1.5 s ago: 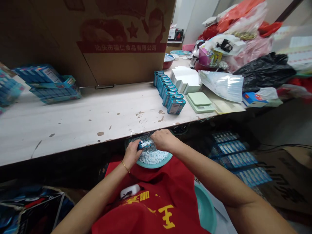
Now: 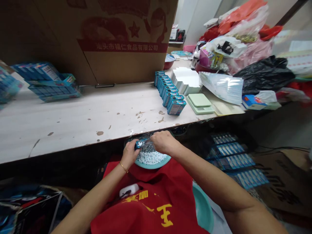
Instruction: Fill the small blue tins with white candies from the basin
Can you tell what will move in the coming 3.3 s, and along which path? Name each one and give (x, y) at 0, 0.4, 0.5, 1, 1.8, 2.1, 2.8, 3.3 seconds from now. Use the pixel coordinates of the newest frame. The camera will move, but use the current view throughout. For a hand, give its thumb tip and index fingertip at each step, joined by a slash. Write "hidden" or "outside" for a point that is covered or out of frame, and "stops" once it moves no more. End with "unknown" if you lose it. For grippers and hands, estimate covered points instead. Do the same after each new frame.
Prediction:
small blue tin: (140, 144) (129, 145) (127, 145) (134, 144) (137, 144) (127, 146) (138, 145) (137, 145)
narrow metal scoop: (148, 140) (149, 148) (148, 148) (152, 142) (160, 145) (147, 149) (148, 142) (150, 142)
left hand: (139, 148)/(139, 141) (129, 149)/(126, 142) (128, 149)/(125, 143) (133, 148)/(132, 142) (135, 149)/(134, 142) (128, 149)/(125, 144) (138, 149)/(137, 141) (136, 150)/(135, 143)
right hand: (155, 142)/(154, 142) (154, 152)/(153, 149) (150, 151)/(148, 149) (159, 147)/(157, 142) (166, 149)/(164, 145) (146, 152)/(146, 148) (157, 145)/(154, 140) (159, 143)/(157, 141)

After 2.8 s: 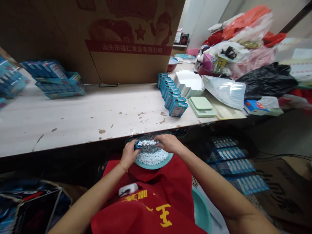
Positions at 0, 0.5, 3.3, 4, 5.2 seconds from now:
small blue tin: (139, 144) (138, 145) hidden (177, 112) (177, 112)
small blue tin: hidden hidden outside (101, 191) (113, 162)
narrow metal scoop: (150, 142) (151, 142) (158, 141) (154, 151) (151, 147)
left hand: (139, 149)/(139, 141) (137, 149)/(137, 142) outside (99, 189)/(104, 181) (108, 168)/(110, 159)
right hand: (158, 145)/(155, 141) (160, 144)/(159, 142) (159, 152)/(159, 147) (162, 153)/(159, 150) (152, 150)/(150, 146)

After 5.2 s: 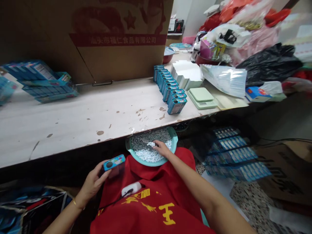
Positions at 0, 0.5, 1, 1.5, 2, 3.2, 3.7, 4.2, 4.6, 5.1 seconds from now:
small blue tin: (114, 164) (141, 144) (142, 144) (139, 144) (130, 146) (143, 141) (138, 144) (130, 145) (140, 144) (142, 143)
narrow metal scoop: (152, 144) (153, 141) (149, 141) (162, 140) hidden (151, 142) (162, 145) (151, 145) (150, 142) (155, 138)
left hand: (110, 170)/(111, 161) (142, 148)/(141, 140) (143, 148)/(143, 141) (137, 150)/(136, 142) (131, 151)/(129, 146) (142, 148)/(141, 140) (135, 150)/(134, 142) (130, 151)/(128, 144) (139, 150)/(139, 142) (141, 148)/(141, 140)
right hand: (153, 148)/(151, 144) (161, 144)/(158, 141) (158, 141)/(156, 139) (168, 145)/(164, 143) unknown

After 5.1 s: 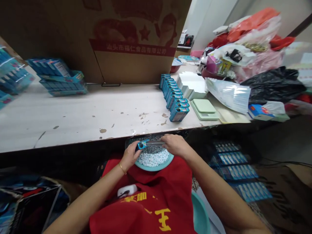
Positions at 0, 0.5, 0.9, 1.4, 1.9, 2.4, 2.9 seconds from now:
small blue tin: (142, 145) (130, 145) (135, 144) (142, 147) (136, 147) (134, 145) (140, 147)
narrow metal scoop: (156, 142) (147, 148) (154, 144) (149, 146) (154, 152) (153, 147) (151, 146)
left hand: (140, 150)/(141, 142) (129, 150)/(128, 143) (133, 149)/(132, 141) (139, 152)/(140, 144) (132, 153)/(132, 145) (132, 151)/(132, 143) (136, 153)/(138, 144)
right hand: (164, 145)/(162, 143) (146, 150)/(144, 146) (162, 150)/(160, 146) (156, 149)/(155, 148) (161, 154)/(158, 152) (163, 153)/(158, 148) (159, 150)/(156, 145)

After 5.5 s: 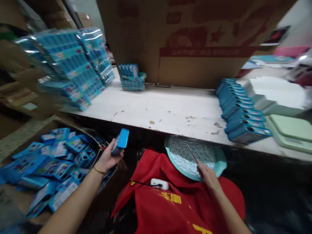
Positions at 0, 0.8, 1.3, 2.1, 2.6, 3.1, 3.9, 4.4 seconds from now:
small blue tin: (120, 142) (149, 155) (164, 143) (184, 146) (175, 141) (175, 140) (181, 145) (172, 141)
narrow metal scoop: (192, 154) (200, 156) (192, 153) (197, 147) (197, 155) (194, 148) (198, 148) hidden
left hand: (116, 140)/(121, 142) (150, 161)/(148, 155) (166, 148)/(163, 142) (182, 149)/(184, 143) (175, 145)/(174, 138) (176, 144)/(173, 138) (178, 149)/(179, 142) (173, 145)/(170, 139)
right hand: (199, 163)/(194, 163) (210, 162)/(206, 160) (193, 156)/(191, 152) (208, 152)/(205, 150) (205, 160)/(201, 157) (202, 158)/(199, 152) (210, 155)/(206, 152) unknown

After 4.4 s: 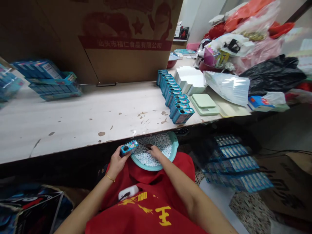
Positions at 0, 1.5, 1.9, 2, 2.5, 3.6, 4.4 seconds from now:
small blue tin: (129, 148) (133, 148) (132, 147) (132, 147) (140, 147) (133, 147) (138, 146)
narrow metal scoop: hidden (168, 140) (155, 146) (151, 146) (149, 148) (154, 147) (160, 143)
left hand: (130, 152)/(127, 146) (133, 153)/(131, 146) (133, 152)/(130, 145) (133, 152)/(129, 145) (138, 153)/(138, 145) (131, 153)/(130, 146) (133, 153)/(134, 143)

